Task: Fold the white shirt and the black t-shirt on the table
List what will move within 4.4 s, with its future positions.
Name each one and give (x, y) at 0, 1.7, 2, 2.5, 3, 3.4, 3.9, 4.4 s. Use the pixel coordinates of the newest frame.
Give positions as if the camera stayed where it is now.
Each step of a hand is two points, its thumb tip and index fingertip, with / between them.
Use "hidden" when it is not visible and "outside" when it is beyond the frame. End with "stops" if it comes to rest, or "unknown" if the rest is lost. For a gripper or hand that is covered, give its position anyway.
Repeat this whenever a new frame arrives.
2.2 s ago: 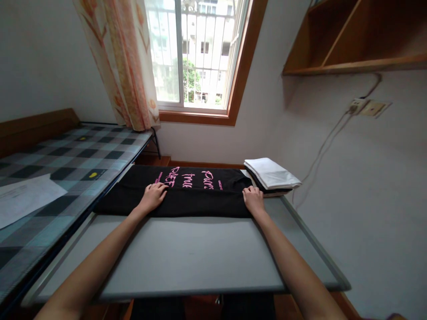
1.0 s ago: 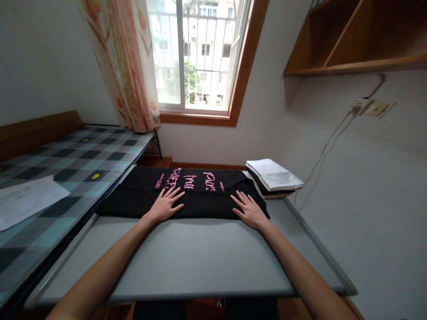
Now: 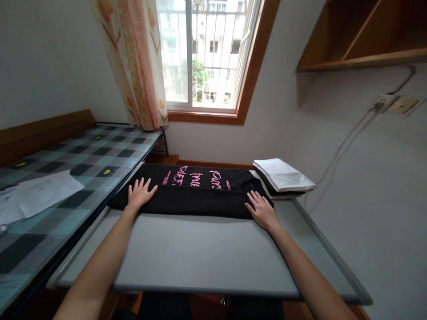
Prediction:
black t-shirt with pink lettering: (193, 191) (189, 202) stops
right hand: (246, 204)/(246, 194) (271, 227)/(265, 226) (262, 206)/(260, 208) (259, 207)/(261, 210) (255, 207)/(255, 205) (233, 190)/(234, 185) stops

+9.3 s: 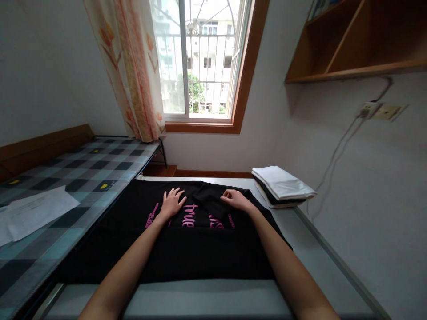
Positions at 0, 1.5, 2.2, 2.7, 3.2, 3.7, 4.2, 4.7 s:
left hand: (185, 197)/(184, 192) (207, 185)/(207, 179) (207, 187)/(208, 182) (204, 194)/(203, 185) (203, 196)/(204, 190) (217, 198)/(214, 188) (213, 194)/(210, 185) (205, 190)/(203, 182)
right hand: (222, 198)/(224, 200) (242, 188)/(241, 183) (241, 191)/(238, 186) (232, 203)/(231, 197) (237, 202)/(236, 200) (224, 195)/(230, 187) (230, 191)/(237, 185) (233, 192)/(240, 185)

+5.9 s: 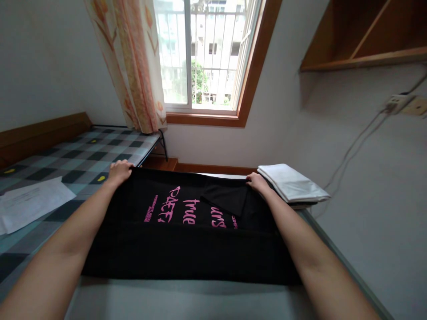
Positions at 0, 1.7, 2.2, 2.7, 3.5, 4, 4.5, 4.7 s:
black t-shirt with pink lettering: (187, 227) (184, 233) (185, 232) (185, 216) (187, 203) (182, 203) (179, 202) (178, 202)
left hand: (131, 171)/(134, 168) (108, 207)/(103, 207) (107, 206)/(104, 204) (113, 193)/(110, 190) (160, 186)/(160, 185) (223, 198)/(224, 195) (226, 193)/(227, 192) (226, 194)/(228, 192)
right hand: (247, 183)/(245, 180) (248, 238)/(247, 219) (244, 236)/(242, 218) (239, 221)/(237, 207) (258, 197)/(254, 193) (261, 202)/(256, 202) (254, 198)/(253, 192) (249, 198)/(246, 192)

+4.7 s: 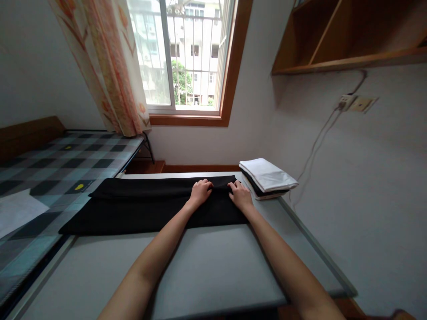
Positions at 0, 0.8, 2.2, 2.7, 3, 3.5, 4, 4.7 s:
left hand: (211, 191)/(213, 189) (101, 198)/(108, 195) (90, 206)/(96, 203) (97, 210)/(105, 206) (98, 209)/(105, 207) (144, 208)/(145, 202) (208, 198)/(209, 195) (205, 195)/(209, 194)
right hand: (232, 192)/(229, 187) (234, 189)/(228, 186) (239, 194)/(237, 194) (239, 195)/(236, 195) (239, 193)/(239, 194) (240, 196)/(234, 193) (233, 196)/(230, 193) (235, 193)/(232, 193)

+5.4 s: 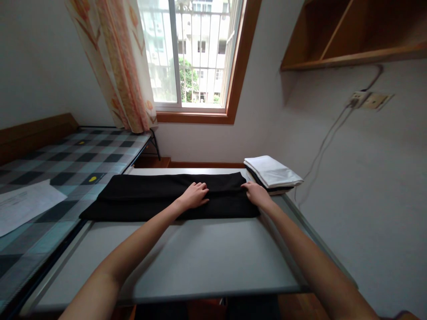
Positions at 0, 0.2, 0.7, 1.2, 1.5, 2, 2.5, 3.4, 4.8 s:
left hand: (208, 200)/(208, 192) (215, 204)/(217, 192) (216, 204)/(218, 192) (209, 198)/(213, 191) (202, 193)/(206, 191) (199, 195)/(204, 192) (121, 199)/(131, 192) (141, 205)/(145, 200) (146, 196)/(143, 185)
right hand: (248, 191)/(241, 188) (244, 197)/(240, 191) (237, 193)/(234, 188) (238, 193)/(235, 188) (240, 191)/(237, 189) (242, 191)/(238, 188) (242, 190)/(236, 186) (251, 192)/(244, 183) (221, 196)/(221, 187)

